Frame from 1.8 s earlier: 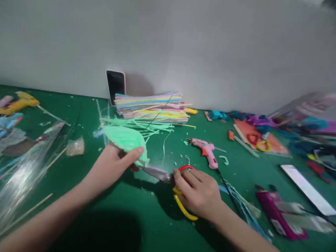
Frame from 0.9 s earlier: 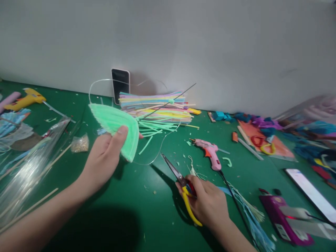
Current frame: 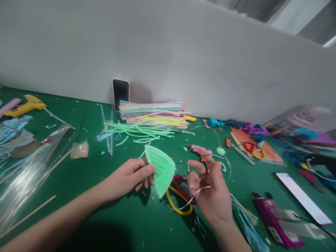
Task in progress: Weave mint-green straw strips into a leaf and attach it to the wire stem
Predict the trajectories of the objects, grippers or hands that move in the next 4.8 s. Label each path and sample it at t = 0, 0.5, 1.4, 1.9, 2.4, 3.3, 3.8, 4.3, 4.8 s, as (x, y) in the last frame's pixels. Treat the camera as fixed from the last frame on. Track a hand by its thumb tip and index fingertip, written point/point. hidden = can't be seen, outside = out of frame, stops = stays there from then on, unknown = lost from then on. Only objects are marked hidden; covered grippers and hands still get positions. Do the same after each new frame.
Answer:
mint-green woven leaf on wire stem: (161, 169) (165, 153) (166, 152) (154, 159) (144, 164) (147, 165) (143, 160) (139, 140) (138, 151)
left hand: (157, 168)/(151, 184) (160, 174)/(153, 183) (158, 167)/(153, 175) (159, 164)/(158, 159) (158, 165)/(155, 158) (157, 163)/(157, 169) (153, 162)/(151, 162) unknown
right hand: (217, 161)/(198, 149) (226, 169)/(206, 153) (225, 174)/(207, 160) (208, 179)/(196, 165) (195, 181)/(184, 168) (197, 181)/(185, 168) (200, 174)/(186, 164) (193, 180)/(185, 173) (168, 216)/(150, 196)

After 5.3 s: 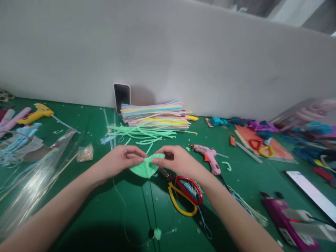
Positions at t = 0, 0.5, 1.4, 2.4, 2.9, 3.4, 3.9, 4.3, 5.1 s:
scissors with red and yellow handles: (175, 185) (175, 185) (175, 185) (191, 185) (192, 184) (194, 187) stops
mint-green woven leaf on wire stem: (146, 167) (143, 170) (146, 170) (143, 172) stops
long mint-green fuzzy strip: hidden hidden hidden hidden hidden hidden hidden (141, 126) (189, 203)
left hand: (147, 159)/(148, 159) (147, 168)/(143, 169) (154, 166)/(150, 175) (142, 147)/(145, 149) (142, 141)/(141, 142) (129, 135)/(131, 136) (131, 130)/(132, 132) (126, 122)/(128, 124) (158, 176)/(154, 184)
right hand: (153, 160)/(155, 157) (148, 158)/(150, 160) (167, 158)/(159, 161) (196, 193)/(191, 180) (195, 195)/(191, 180) (164, 190)/(155, 183) (160, 190)/(152, 184) (160, 190)/(152, 184) (166, 186)/(161, 169)

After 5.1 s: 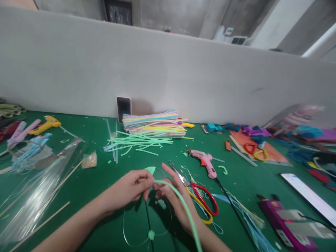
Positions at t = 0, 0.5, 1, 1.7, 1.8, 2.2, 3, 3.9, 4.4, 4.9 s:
mint-green woven leaf on wire stem: (146, 174) (146, 174) (146, 174) (146, 174) (146, 174) (139, 164) (140, 155) (153, 170) (153, 170) (147, 178)
long mint-green fuzzy strip: (184, 202) (183, 175) (180, 176) (191, 168) (193, 168) (197, 165) (202, 168) (188, 177) (190, 186) (188, 184)
left hand: (156, 177)/(153, 186) (138, 184)/(136, 194) (135, 183)/(129, 196) (149, 194)/(135, 205) (152, 198)/(139, 206) (138, 183)/(130, 195) (140, 176)/(141, 184) (125, 172)/(127, 170) (143, 170)/(143, 161) (148, 169)/(145, 172)
right hand: (164, 186)/(159, 172) (179, 172)/(172, 175) (175, 172)/(170, 175) (189, 164)/(185, 164) (190, 164)/(185, 164) (191, 163)/(189, 161) (189, 166)/(187, 169) (184, 171)/(188, 184) (183, 173)/(187, 168) (154, 188)/(153, 171)

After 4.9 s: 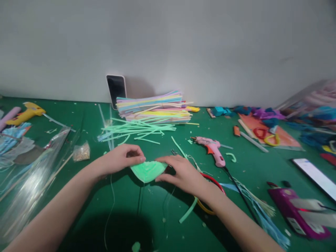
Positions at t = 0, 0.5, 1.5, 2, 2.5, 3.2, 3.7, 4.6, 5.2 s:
mint-green woven leaf on wire stem: (148, 171) (148, 174) (148, 158) (147, 161) (142, 164) (142, 164) (144, 165) (141, 160) (139, 160)
long mint-green fuzzy strip: (196, 175) (196, 175) (196, 175) (192, 177) (190, 164) (167, 169) (148, 170) (140, 172) (136, 164)
left hand: (148, 162)/(144, 164) (150, 173)/(148, 171) (143, 155)/(146, 152) (140, 158)/(145, 154) (139, 161)/(142, 158) (130, 178)/(129, 175) (138, 173)/(141, 175) (140, 171)/(140, 163) (137, 166)/(140, 164)
right hand: (156, 182)/(154, 163) (154, 179)/(153, 166) (196, 190)/(193, 184) (192, 181)/(192, 170) (177, 171)/(177, 170) (159, 172)/(162, 173) (152, 173)/(149, 173) (138, 175)/(137, 177) (143, 164)/(141, 165)

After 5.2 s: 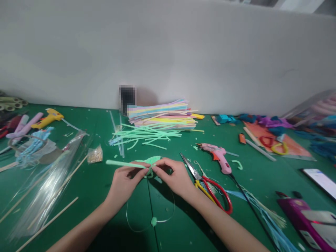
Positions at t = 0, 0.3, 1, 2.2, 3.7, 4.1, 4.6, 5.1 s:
mint-green woven leaf on wire stem: (150, 163) (150, 164) (146, 166) (148, 159) (147, 162) (151, 159) (151, 156) (151, 152)
long mint-green fuzzy strip: (146, 167) (147, 171) (149, 175) (144, 174) (146, 174) (148, 175) (150, 175) (149, 172)
left hand: (148, 169)/(150, 167) (148, 170)/(150, 171) (148, 175)/(151, 179) (142, 174)/(142, 180) (139, 167)/(143, 160) (156, 164)/(156, 159) (156, 170)/(158, 163) (160, 162)/(158, 154)
right hand: (154, 167)/(151, 168) (154, 165)/(153, 167) (159, 157)/(152, 157) (174, 142)/(172, 146) (151, 174)/(152, 168) (155, 174)/(153, 171) (159, 170)/(157, 167) (158, 168)/(158, 165)

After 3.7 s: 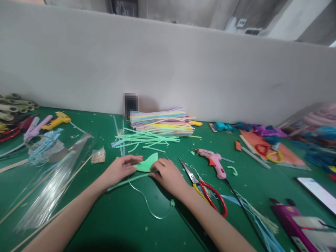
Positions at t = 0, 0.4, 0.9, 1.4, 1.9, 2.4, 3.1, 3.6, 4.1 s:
mint-green woven leaf on wire stem: (146, 164) (151, 161) (151, 158) (150, 154) (149, 155) (152, 162) (152, 164) (159, 175) (164, 188)
long mint-green fuzzy strip: (145, 176) (147, 176) (149, 176) (149, 173) (150, 173) (151, 181) (153, 183) (155, 196) (159, 210)
left hand: (139, 168)/(143, 162) (154, 166)/(155, 161) (155, 171)/(157, 165) (158, 163)/(157, 156) (158, 166)/(155, 163) (161, 175)/(160, 169) (160, 177)/(158, 172) (164, 193)/(163, 185) (167, 208)/(163, 202)
right hand: (150, 175)/(151, 171) (154, 175)/(152, 173) (157, 171)/(156, 168) (157, 168)/(157, 167) (188, 146)/(188, 148) (176, 157)/(171, 155) (181, 144)/(177, 151) (175, 150)/(176, 148) (168, 161)/(170, 153)

